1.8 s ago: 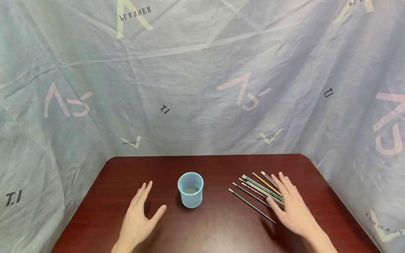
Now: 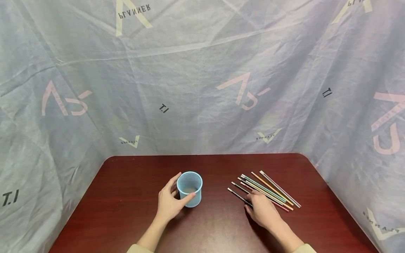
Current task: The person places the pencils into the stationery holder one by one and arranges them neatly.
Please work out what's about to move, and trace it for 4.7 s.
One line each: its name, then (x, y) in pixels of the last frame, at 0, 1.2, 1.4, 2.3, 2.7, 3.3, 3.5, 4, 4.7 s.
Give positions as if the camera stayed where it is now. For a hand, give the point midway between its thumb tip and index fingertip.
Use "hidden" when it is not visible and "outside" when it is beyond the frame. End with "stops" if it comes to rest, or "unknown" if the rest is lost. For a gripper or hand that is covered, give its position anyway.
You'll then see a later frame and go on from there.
dark pencil with white eraser: (250, 204) (225, 160) (213, 154) (183, 168) (181, 174) stops
right hand: (248, 204) (226, 159) (215, 153) (183, 165) (182, 173) (183, 176) (183, 176) (183, 177) (192, 166)

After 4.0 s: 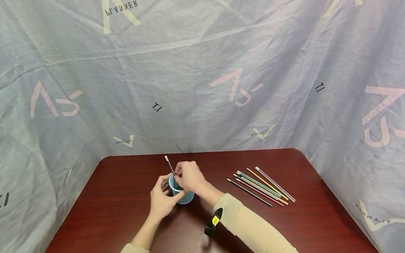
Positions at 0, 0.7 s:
right hand: (177, 175) (186, 164)

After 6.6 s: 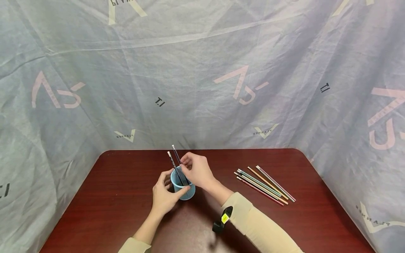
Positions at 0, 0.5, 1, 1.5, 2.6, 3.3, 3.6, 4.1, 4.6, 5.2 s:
red pencil with white eraser: (260, 191) (260, 191) (260, 191) (260, 191) (260, 191) (260, 191) (260, 191) (259, 191) (257, 186) (246, 170)
right hand: (183, 164) (182, 168) (181, 170) (185, 162) (235, 152) (259, 178) (260, 185) (260, 191) (257, 186) (249, 171)

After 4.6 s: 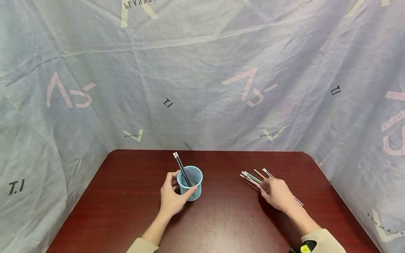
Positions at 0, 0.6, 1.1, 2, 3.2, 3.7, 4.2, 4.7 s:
red pencil with white eraser: (263, 189) (253, 172) (244, 161) (224, 150) (198, 153) (191, 162) (186, 167) (186, 167)
right hand: (263, 189) (255, 173) (245, 162) (226, 152) (200, 154) (193, 162) (190, 168) (190, 168)

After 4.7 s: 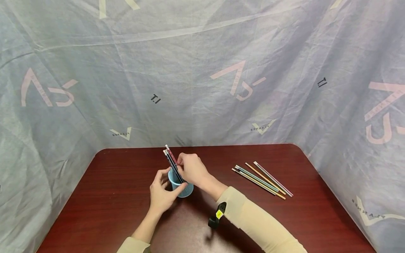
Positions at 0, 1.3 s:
right hand: (181, 165) (201, 153)

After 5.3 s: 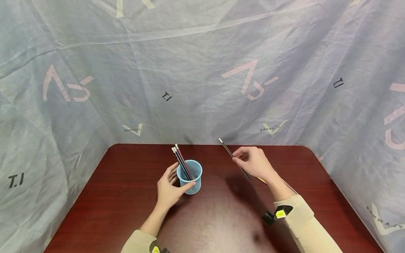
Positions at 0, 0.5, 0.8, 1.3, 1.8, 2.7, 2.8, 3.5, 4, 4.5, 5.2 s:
black pencil with white eraser: (235, 160) (228, 150) (225, 144) (217, 141) (201, 144) (188, 161) (188, 161) (187, 164) stops
right hand: (235, 158) (229, 150) (227, 145) (219, 142) (203, 146) (190, 159) (190, 160) (189, 162) (191, 161) (205, 152) (229, 152)

